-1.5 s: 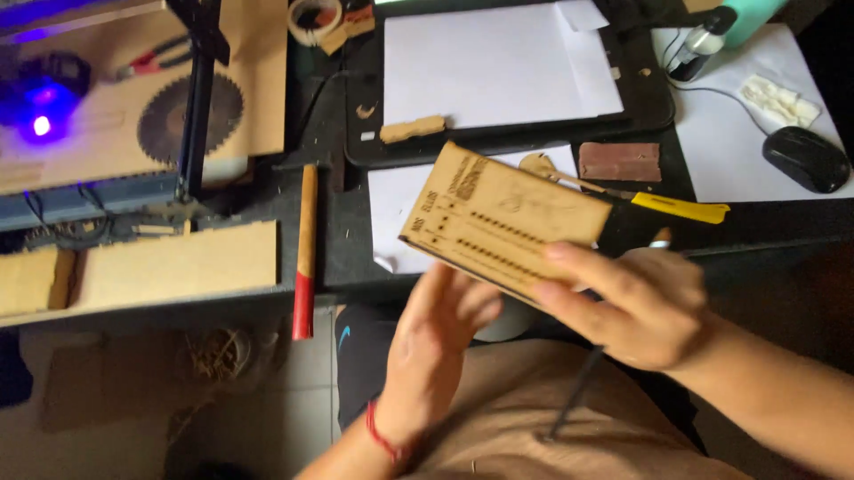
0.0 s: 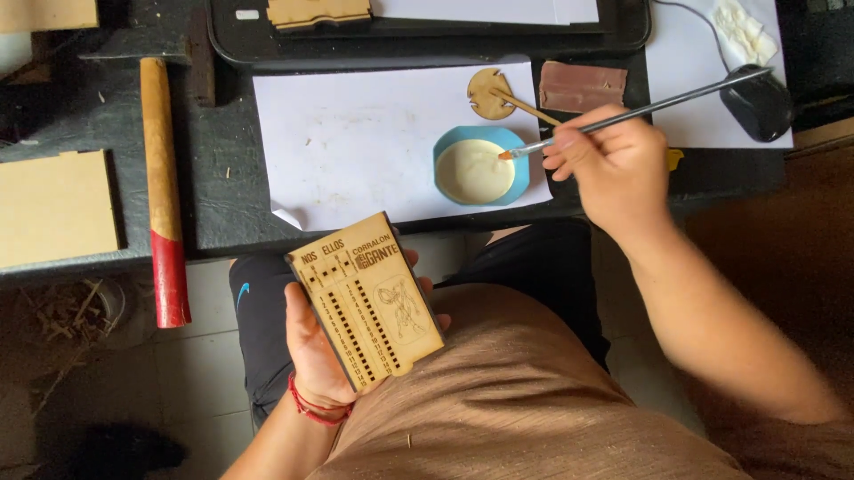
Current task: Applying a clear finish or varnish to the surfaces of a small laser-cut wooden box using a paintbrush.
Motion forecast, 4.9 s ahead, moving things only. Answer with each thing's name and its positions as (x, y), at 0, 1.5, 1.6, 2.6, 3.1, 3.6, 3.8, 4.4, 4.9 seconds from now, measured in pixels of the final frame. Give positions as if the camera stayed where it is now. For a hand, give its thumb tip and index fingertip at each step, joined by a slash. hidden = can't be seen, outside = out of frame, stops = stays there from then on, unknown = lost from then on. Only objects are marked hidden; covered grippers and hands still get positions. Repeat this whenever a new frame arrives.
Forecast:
laser-cut wooden box: (366, 301) (410, 324) (412, 325) (421, 318) (425, 319) (427, 317) (428, 316) (432, 324) (430, 323)
long black-handled paintbrush: (634, 113) (577, 274) (580, 305) (551, 341) (559, 387) (557, 358) (543, 312) (513, 334) (509, 330)
left hand: (293, 290)/(391, 237) (333, 300)/(450, 270) (334, 302)/(454, 270) (344, 295)/(450, 270) (347, 292)/(452, 280) (350, 290)/(456, 278) (352, 288)/(454, 276) (362, 291)/(463, 274) (360, 293)/(468, 283)
right hand: (559, 131)/(559, 136) (478, 269)/(487, 261) (481, 271)/(486, 260) (453, 301)/(459, 289) (492, 364)/(481, 337) (468, 324)/(469, 313) (464, 305)/(459, 284) (404, 314)/(395, 294) (437, 324)/(421, 308)

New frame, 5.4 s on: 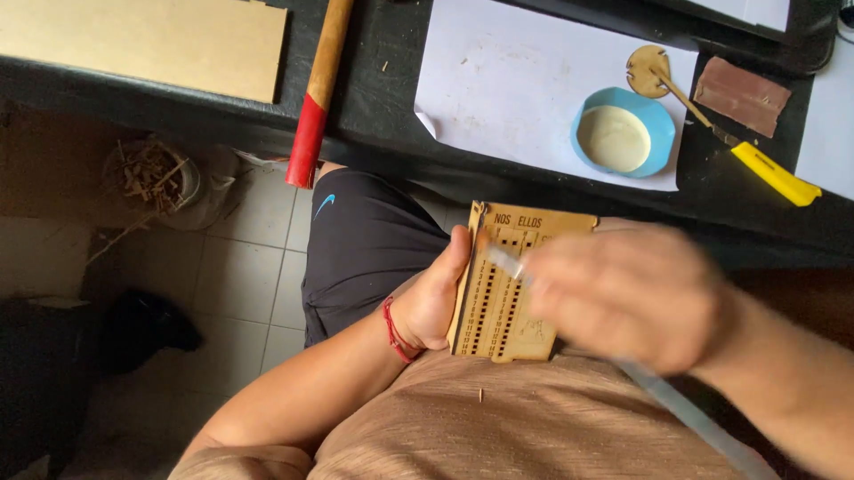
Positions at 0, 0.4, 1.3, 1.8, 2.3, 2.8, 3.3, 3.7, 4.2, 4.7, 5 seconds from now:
laser-cut wooden box: (518, 281) (523, 284) (529, 288) (528, 290) (505, 275) (495, 263) (517, 268) (515, 272) (517, 278) (518, 277) (510, 273)
long black-handled paintbrush: (624, 364) (669, 355) (676, 362) (669, 390) (793, 124) (814, 130) (691, 195) (693, 208) (720, 223) (716, 210) (725, 293)
left hand: (457, 234)/(554, 261) (456, 231)/(562, 262) (470, 237)/(570, 266) (467, 233)/(572, 261) (444, 220)/(552, 236) (434, 211)/(547, 236) (451, 217)/(552, 239) (449, 222)/(551, 237) (453, 228)/(554, 243) (455, 228)/(556, 237) (445, 224)/(555, 240)
right hand: (545, 312)/(541, 291) (581, 311)/(575, 297) (569, 317)/(576, 301) (578, 323)/(568, 305) (686, 125)/(685, 128) (753, 124)/(747, 130) (601, 195)/(592, 193) (590, 210)/(592, 213) (608, 213)/(614, 216) (598, 203)/(608, 210) (599, 277)/(603, 286)

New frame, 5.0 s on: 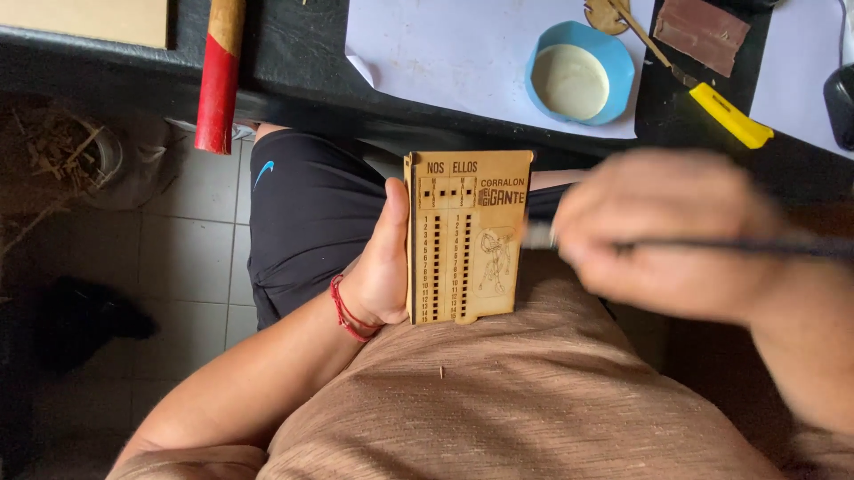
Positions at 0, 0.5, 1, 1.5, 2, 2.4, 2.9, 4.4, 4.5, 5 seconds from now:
long black-handled paintbrush: (687, 244) (662, 251) (733, 24) (759, 32) (671, 194) (641, 189) (617, 295) (597, 293) (596, 278) (587, 255)
left hand: (390, 186)/(513, 197) (388, 188)/(508, 197) (380, 187)/(505, 199) (384, 188)/(514, 202) (384, 185)/(505, 199) (383, 186)/(497, 193) (383, 186)/(503, 198) (379, 184)/(504, 190) (377, 181)/(502, 187) (378, 184)/(500, 179)
right hand: (557, 235)/(562, 245) (553, 235)/(557, 236) (678, 28)/(678, 41) (673, 44)/(678, 52) (599, 187)/(595, 185) (545, 200)/(544, 201) (506, 301)/(509, 305) (489, 281)/(501, 281) (503, 272)/(511, 274) (463, 259)/(469, 259)

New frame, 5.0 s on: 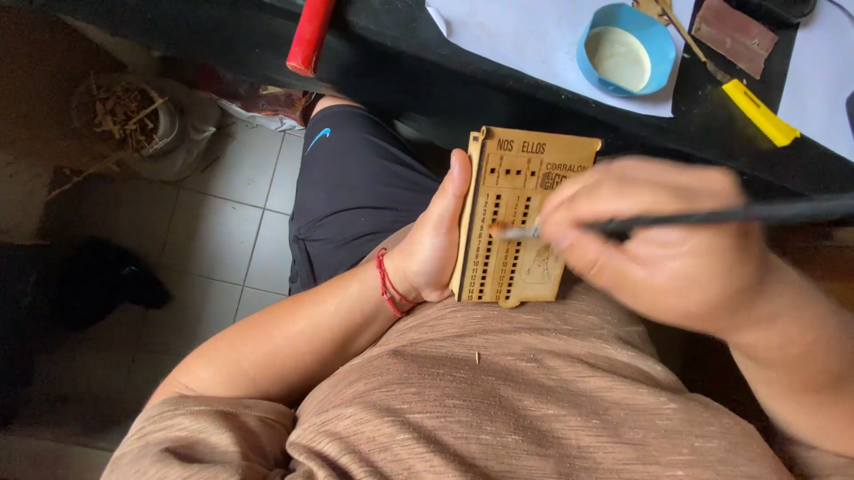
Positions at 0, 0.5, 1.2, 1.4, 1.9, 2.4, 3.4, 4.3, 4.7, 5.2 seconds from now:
laser-cut wooden box: (524, 216) (522, 214) (524, 212) (524, 210) (524, 212) (523, 211) (512, 216) (516, 210) (514, 215) (516, 201)
long black-handled paintbrush: (674, 219) (682, 226) (656, 303) (657, 277) (655, 226) (657, 218) (809, 28) (650, 291) (642, 269) (653, 217)
left hand: (454, 154)/(561, 171) (452, 156)/(560, 183) (451, 154)/(562, 182) (450, 152)/(564, 177) (455, 154)/(563, 172) (453, 153)/(561, 179) (452, 153)/(560, 177) (444, 154)/(555, 181) (444, 157)/(553, 180) (438, 143)/(547, 161)
right hand: (544, 218)/(550, 220) (602, 233)/(596, 227) (541, 287)/(546, 268) (562, 249)/(575, 240) (553, 205)/(571, 209) (558, 218)/(570, 227) (743, 26)/(748, 32) (532, 281)/(535, 277) (526, 252)/(531, 255) (552, 207)/(551, 204)

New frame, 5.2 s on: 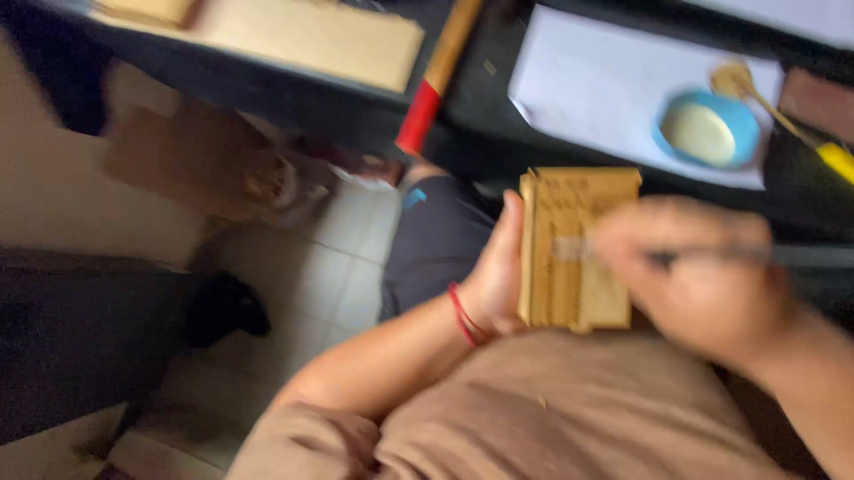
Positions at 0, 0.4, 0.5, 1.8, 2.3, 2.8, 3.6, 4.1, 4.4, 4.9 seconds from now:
long black-handled paintbrush: (701, 253) (725, 315) (713, 390) (717, 312) (727, 371) outside outside (777, 267) (772, 321) (753, 281)
left hand: (509, 198)/(608, 214) (515, 200)/(618, 219) (516, 203)/(625, 228) (505, 209)/(617, 229) (510, 212)/(620, 241) (509, 210)/(610, 224) (513, 209)/(618, 226) (510, 211)/(609, 226) stops
right hand: (606, 244)/(605, 243) (602, 295)/(597, 285) (581, 359)/(578, 342) (643, 318)/(637, 314) (610, 357)/(615, 344) (797, 97)/(800, 107) outside (683, 264)/(690, 264) (667, 296)/(671, 298) (633, 260)/(642, 270)

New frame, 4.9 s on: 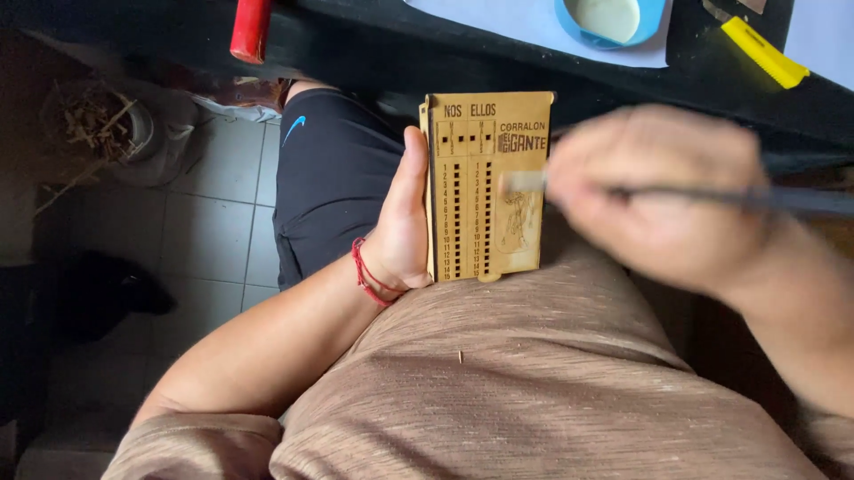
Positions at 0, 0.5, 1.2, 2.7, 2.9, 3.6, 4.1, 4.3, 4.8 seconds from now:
laser-cut wooden box: (486, 185) (488, 185) (482, 179) (485, 181) (485, 179) (483, 175) (497, 170) stops
long black-handled paintbrush: (681, 193) (694, 182) (694, 232) (684, 292) (663, 334) (675, 304) (674, 342) (570, 362) (611, 351)
left hand: (407, 135)/(523, 140) (410, 133)/(526, 136) (403, 131)/(529, 146) (408, 130)/(529, 145) (407, 128)/(532, 152) (403, 126)/(524, 135) (419, 123)/(535, 139) (420, 115)/(541, 140) (425, 127)/(542, 150)
right hand: (548, 183)/(558, 194) (563, 166)/(571, 170) (604, 244)/(597, 237) (576, 246)/(591, 233) (576, 318)/(576, 291) (585, 302)/(593, 284) (601, 323)/(616, 300) (520, 325)/(544, 311) (563, 310)/(569, 311)

